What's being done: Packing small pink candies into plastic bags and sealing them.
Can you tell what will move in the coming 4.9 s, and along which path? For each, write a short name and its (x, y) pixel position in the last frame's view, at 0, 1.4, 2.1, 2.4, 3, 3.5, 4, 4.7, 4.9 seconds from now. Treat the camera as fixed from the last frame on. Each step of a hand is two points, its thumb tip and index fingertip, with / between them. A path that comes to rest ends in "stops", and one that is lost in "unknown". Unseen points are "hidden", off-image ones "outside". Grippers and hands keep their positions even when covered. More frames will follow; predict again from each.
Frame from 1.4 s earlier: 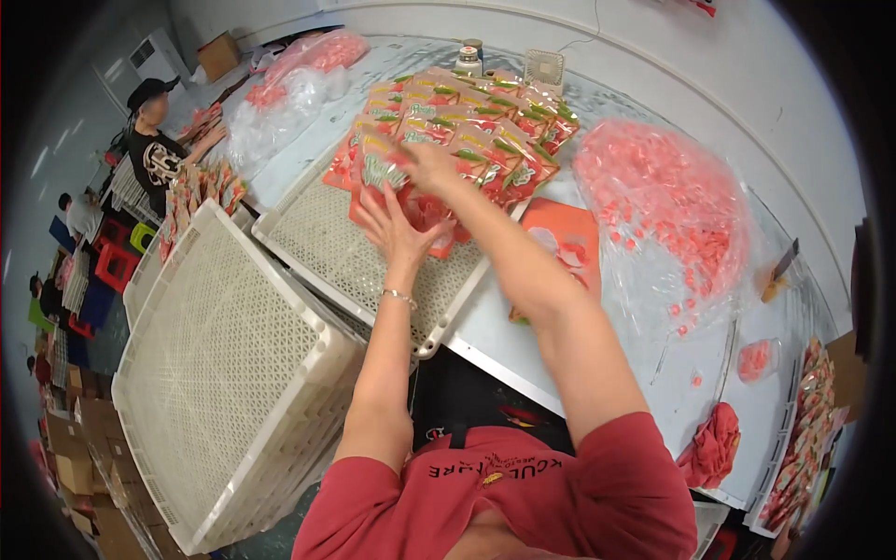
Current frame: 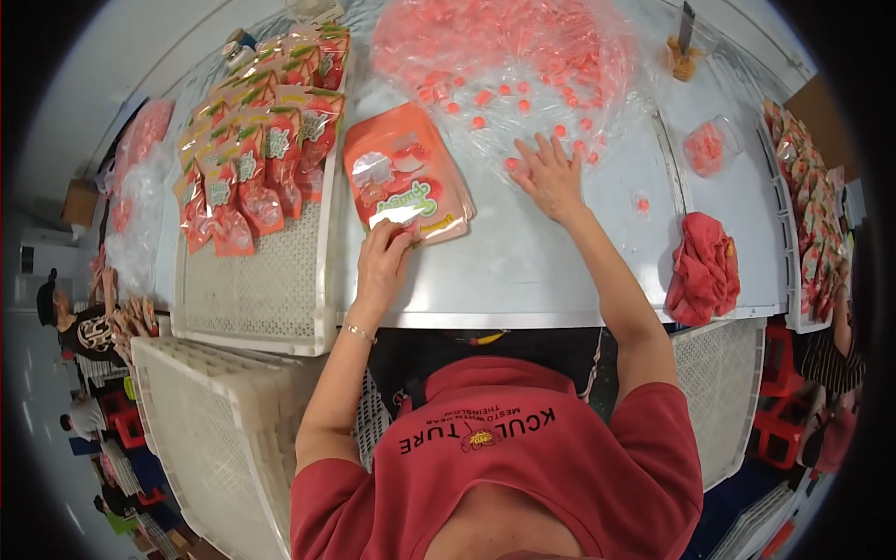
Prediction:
red printed candy pouch: (403, 175) (421, 199) (479, 138) (493, 140) (456, 181) (467, 174) (367, 235) (391, 256) (398, 264)
handful of wrapped pink candies: (539, 165) (515, 163) (511, 129) (504, 135) hidden hidden hidden hidden hidden
handful of wrapped pink candies: hidden hidden hidden hidden hidden hidden (534, 100) (558, 200) (552, 197)
left hand: (412, 253)/(411, 239) (402, 192)/(402, 195) (476, 129)/(472, 131) (477, 132)/(473, 131) (428, 147)/(428, 159) (437, 150)/(437, 160) (321, 224)/(318, 240) (326, 244)/(327, 260) (332, 253)/(331, 268)
right hand: (515, 174)/(519, 146) (494, 177)/(502, 157) (511, 126)/(512, 116) (513, 132)/(508, 106) (471, 215)/(446, 176) (467, 216)/(472, 182) (518, 97)/(538, 89) (618, 188)/(625, 173) (537, 197)/(556, 166)

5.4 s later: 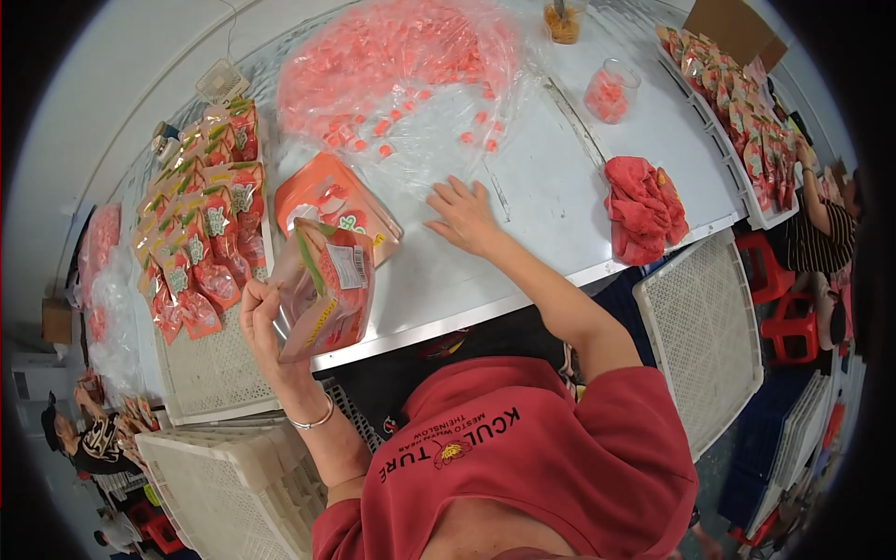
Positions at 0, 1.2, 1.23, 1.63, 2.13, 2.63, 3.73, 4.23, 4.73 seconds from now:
red printed candy pouch: (325, 290) (421, 191) (422, 193) (409, 224) (425, 202) (289, 217) (289, 248) (316, 253) (316, 278)
handful of wrapped pink candies: (456, 204) (450, 137) (437, 148) hidden hidden hidden hidden hidden hidden
single wrapped pink candy: hidden hidden hidden hidden hidden hidden hidden (408, 135) (569, 48)
left hand: (271, 292)/(274, 304) (384, 170)/(383, 185) (385, 167)/(385, 180) (374, 166)/(376, 177) (396, 187)/(395, 203) (244, 230)/(248, 241) (249, 258)/(247, 262) (263, 258)/(266, 274) (250, 280)/(259, 290)
right hand: (430, 225)/(433, 200) (456, 108)/(457, 127) (433, 113)/(439, 133) (373, 160)/(388, 145) (433, 256)/(421, 209) (427, 48)/(407, 56) (406, 118)/(401, 100) (402, 147)/(397, 138) (569, 46)/(568, 43)

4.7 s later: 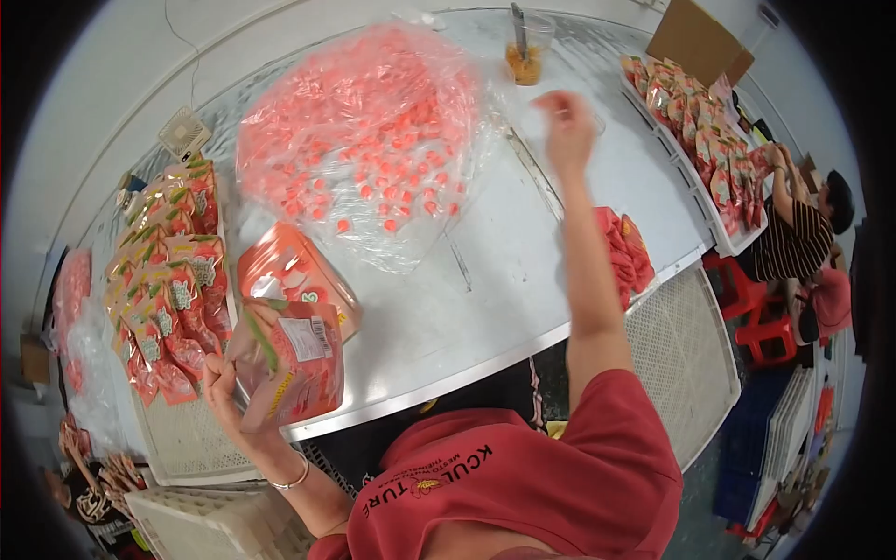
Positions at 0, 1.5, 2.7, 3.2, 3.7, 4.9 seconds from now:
red printed candy pouch: (290, 364) (301, 384) (392, 321) (366, 365) (343, 384) (269, 390)
handful of wrapped pink candies: hidden (468, 279) (380, 235) hidden hidden hidden
left hand: (227, 367)/(236, 375) (233, 382)/(242, 382) (368, 238)/(371, 253) (325, 234)/(349, 227) (330, 273)/(359, 273) (260, 328)/(261, 309)
right hand: (549, 100)/(548, 97) (505, 236)/(498, 218) (365, 243)/(367, 213) (406, 316)/(421, 294) (375, 309)/(376, 282) (304, 314)/(304, 294)

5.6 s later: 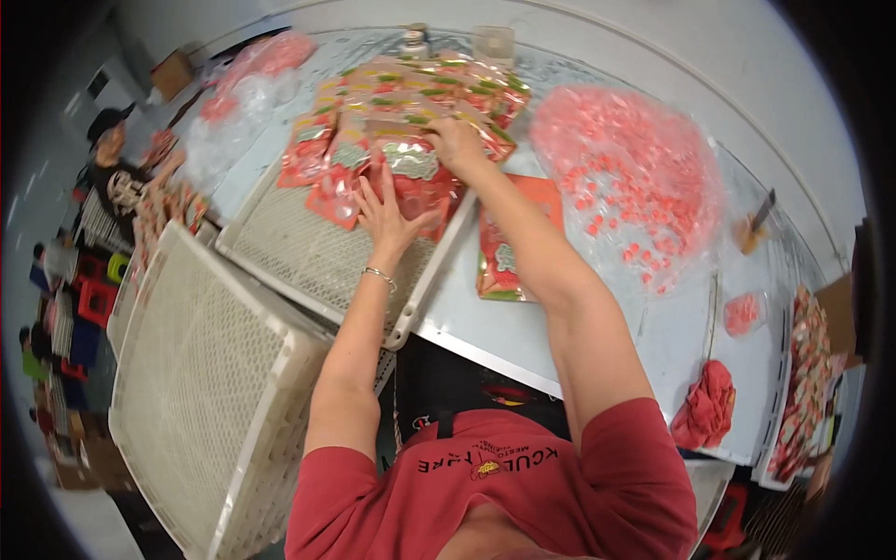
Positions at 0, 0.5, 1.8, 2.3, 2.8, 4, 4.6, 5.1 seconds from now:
red printed candy pouch: (515, 241) (515, 241) (533, 246) (530, 247) (535, 275) (518, 273) (529, 273) (607, 267)
handful of wrapped pink candies: hidden hidden (627, 314) (627, 314) (619, 306) (582, 331) (578, 324) (653, 245)
left hand: (437, 215)/(384, 165) (426, 205)/(377, 167) (520, 259)/(507, 257) (517, 246)/(513, 253) (528, 260)/(514, 273) (498, 246)/(483, 267) (506, 242)/(493, 262) (595, 238)/(587, 251)
right hand: (425, 141)/(426, 128) (556, 200)/(577, 182) (554, 273)/(553, 262) (538, 277)/(544, 276) (595, 288)/(610, 274) (650, 315)/(644, 300) (573, 329)/(582, 302) (663, 235)/(657, 232)

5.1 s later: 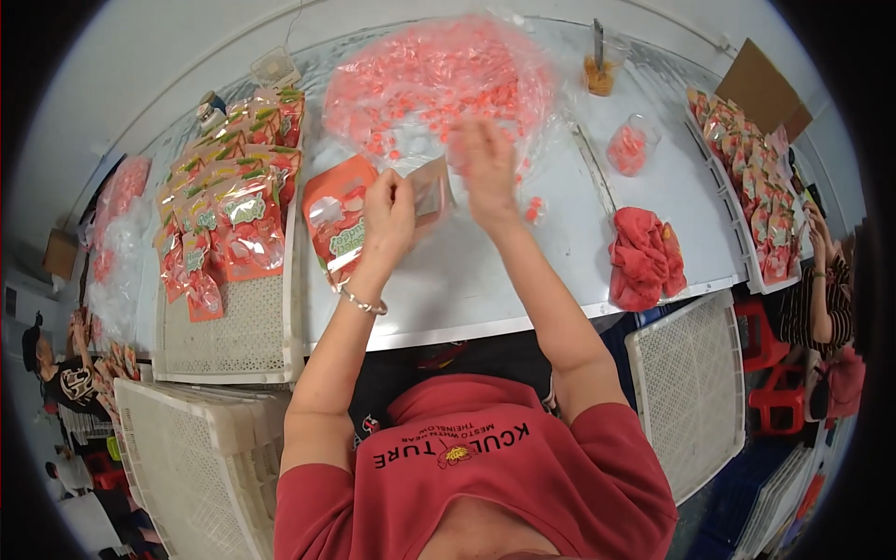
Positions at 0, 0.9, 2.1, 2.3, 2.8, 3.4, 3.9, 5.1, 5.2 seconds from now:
red printed candy pouch: (426, 196) (417, 197) (357, 250) (358, 255) (359, 245) (427, 233) (424, 233) (430, 192) (435, 193)
handful of wrapped pink candies: hidden hidden (485, 234) (485, 234) (478, 242) (411, 170) hidden hidden hidden
left hand: (402, 177)/(403, 193) (399, 170)/(392, 191) (309, 224)/(308, 249) (304, 230)/(304, 254) (314, 218)/(315, 240) (398, 176)/(402, 190) (400, 178)/(402, 195) (408, 179)/(405, 196) (412, 182)/(407, 199)
right hand: (463, 133)/(458, 134) (434, 250)/(432, 211) (531, 213)/(523, 207) (532, 213)/(523, 203) (458, 250)/(463, 238) (413, 169)/(412, 158) (419, 175)/(425, 168) (506, 256)/(507, 246) (502, 226)/(505, 214)

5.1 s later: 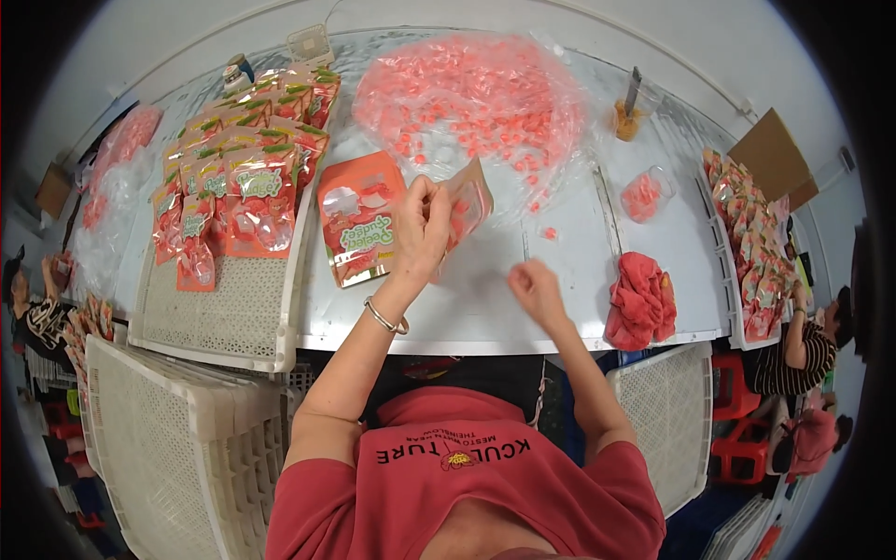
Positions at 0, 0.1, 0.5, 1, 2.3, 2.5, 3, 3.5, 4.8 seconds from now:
red printed candy pouch: (462, 207) (466, 209) (430, 244) (390, 274) (388, 298) (392, 288) (391, 281) (467, 242) (458, 264)
handful of wrapped pink candies: hidden hidden hidden hidden (491, 249) (530, 269) (523, 265) (526, 178) hidden
left hand: (442, 190)/(436, 207) (446, 194)/(437, 210) (402, 206)/(399, 224) (355, 244)/(348, 264) (344, 260)/(338, 281) (346, 251)/(342, 268) (339, 241)/(338, 258) (447, 197)/(439, 213) (461, 211)/(462, 229)
right hand: (513, 280)/(515, 270) (518, 251)/(523, 240) (446, 285)/(441, 264) (484, 160)/(498, 148) (478, 247)/(478, 235) (537, 227)/(524, 219) (493, 274)/(502, 247) (534, 139)/(527, 150) (505, 298)/(495, 267)

